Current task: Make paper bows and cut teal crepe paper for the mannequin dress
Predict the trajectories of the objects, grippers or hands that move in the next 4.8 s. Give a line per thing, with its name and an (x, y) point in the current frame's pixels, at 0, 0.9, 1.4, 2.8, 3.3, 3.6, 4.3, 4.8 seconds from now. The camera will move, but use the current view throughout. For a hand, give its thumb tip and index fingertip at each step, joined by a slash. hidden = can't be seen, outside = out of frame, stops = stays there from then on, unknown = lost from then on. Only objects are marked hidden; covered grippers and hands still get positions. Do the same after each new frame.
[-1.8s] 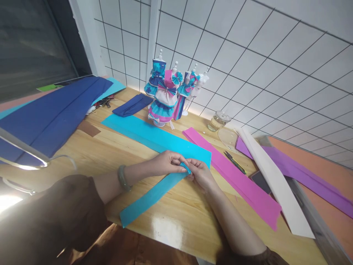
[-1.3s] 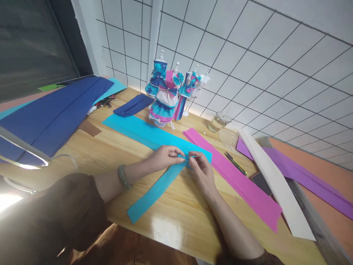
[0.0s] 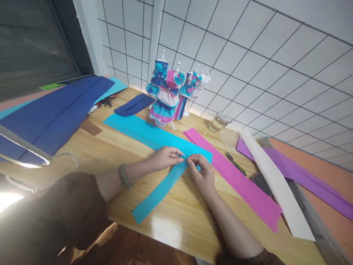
narrow teal crepe paper strip: (167, 184) (168, 184) (170, 181) (173, 177) (171, 176) (170, 177) (175, 176) (176, 176)
left hand: (186, 161)/(185, 158) (187, 168)/(173, 163) (186, 163)/(185, 165) (185, 154)/(178, 161) (186, 158)/(189, 157) (187, 164)/(191, 157) (188, 169)/(186, 170) (189, 172)/(190, 174)

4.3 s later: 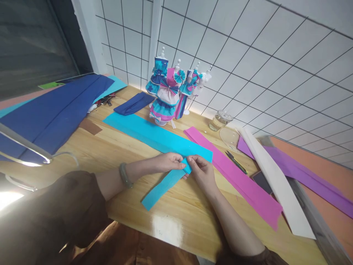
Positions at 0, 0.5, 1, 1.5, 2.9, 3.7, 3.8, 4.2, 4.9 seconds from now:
narrow teal crepe paper strip: (175, 175) (177, 175) (178, 177) (178, 178) (178, 168) stops
left hand: (189, 167)/(187, 169) (189, 171)/(190, 172) (189, 173)/(192, 176) (188, 172)/(188, 170) (184, 159)/(184, 153) stops
right hand: (190, 160)/(186, 162) (193, 157)/(191, 162) (193, 156)/(189, 154) (193, 156)/(189, 154) (192, 158)/(191, 153) (187, 160)/(188, 153) (188, 160)/(188, 153) (187, 161)/(185, 155) (187, 161)/(185, 158)

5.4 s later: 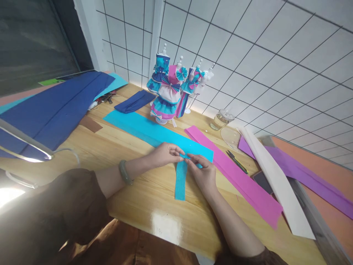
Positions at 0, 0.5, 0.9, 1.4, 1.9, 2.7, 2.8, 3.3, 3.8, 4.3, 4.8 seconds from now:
left hand: (185, 160)/(185, 155) (186, 159)/(186, 153) (185, 159)/(185, 154) (184, 159)/(185, 155) (184, 157)/(185, 155) (187, 161)/(187, 156) (186, 163)/(188, 155) (186, 162)/(181, 160) (185, 161)/(186, 158) (183, 158)/(186, 156) (184, 152)/(187, 154)

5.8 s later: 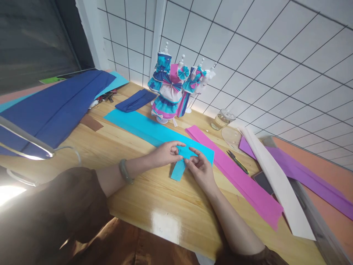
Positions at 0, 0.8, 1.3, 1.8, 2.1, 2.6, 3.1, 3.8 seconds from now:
left hand: (185, 158)/(186, 147) (184, 156)/(185, 140) (185, 159)/(187, 155) (184, 157)/(185, 156) (185, 158)/(184, 157) (187, 162)/(178, 161) (186, 161)/(183, 158) (185, 158)/(182, 155)
right hand: (187, 160)/(189, 148) (188, 160)/(186, 158) (187, 160)/(187, 154) (188, 160)/(186, 159) (187, 160)/(186, 159) (187, 159)/(187, 158) (187, 160)/(188, 151) (186, 162)/(186, 150)

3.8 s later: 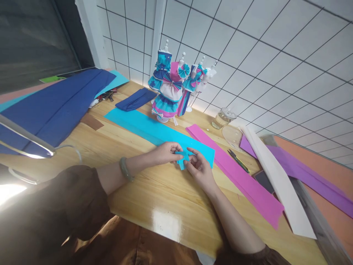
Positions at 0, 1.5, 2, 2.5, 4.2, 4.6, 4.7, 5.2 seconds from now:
narrow teal crepe paper strip: (184, 158) (179, 148) (180, 150) (181, 152) (181, 156) (183, 160) (184, 158) (186, 157)
yellow and black snips: (239, 161) (197, 155) (188, 156) hidden (199, 152) (199, 154) (201, 153) (199, 151)
left hand: (186, 157)/(183, 153) (182, 144)/(178, 141) (183, 147)/(180, 143) (186, 150)/(184, 148) (186, 154)/(185, 150) (188, 161)/(187, 149) (188, 161)/(188, 149) (183, 158)/(186, 159)
right hand: (186, 161)/(187, 149) (201, 152)/(193, 154) (192, 157)/(188, 160) unknown

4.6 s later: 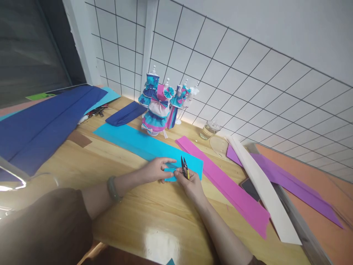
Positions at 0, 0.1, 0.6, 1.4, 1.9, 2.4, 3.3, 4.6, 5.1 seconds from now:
narrow teal crepe paper strip: (172, 174) (173, 172) (175, 171) (173, 173) (173, 171) (171, 174) (173, 173) (172, 168) (171, 164)
left hand: (176, 175)/(177, 162) (177, 175)/(177, 162) (172, 172)/(175, 173) (175, 175)/(177, 160) (174, 173)/(174, 162) (175, 170)/(172, 173) (176, 175)/(171, 172) (176, 175)/(174, 173) (175, 168)/(172, 168)
right hand: (176, 172)/(176, 174) (178, 170)/(178, 173) (180, 169)/(176, 165) (178, 172)/(181, 161) (177, 171)/(181, 160) (176, 173)/(180, 161) (178, 171)/(181, 161) (176, 173)/(179, 161) (182, 169)/(178, 170)

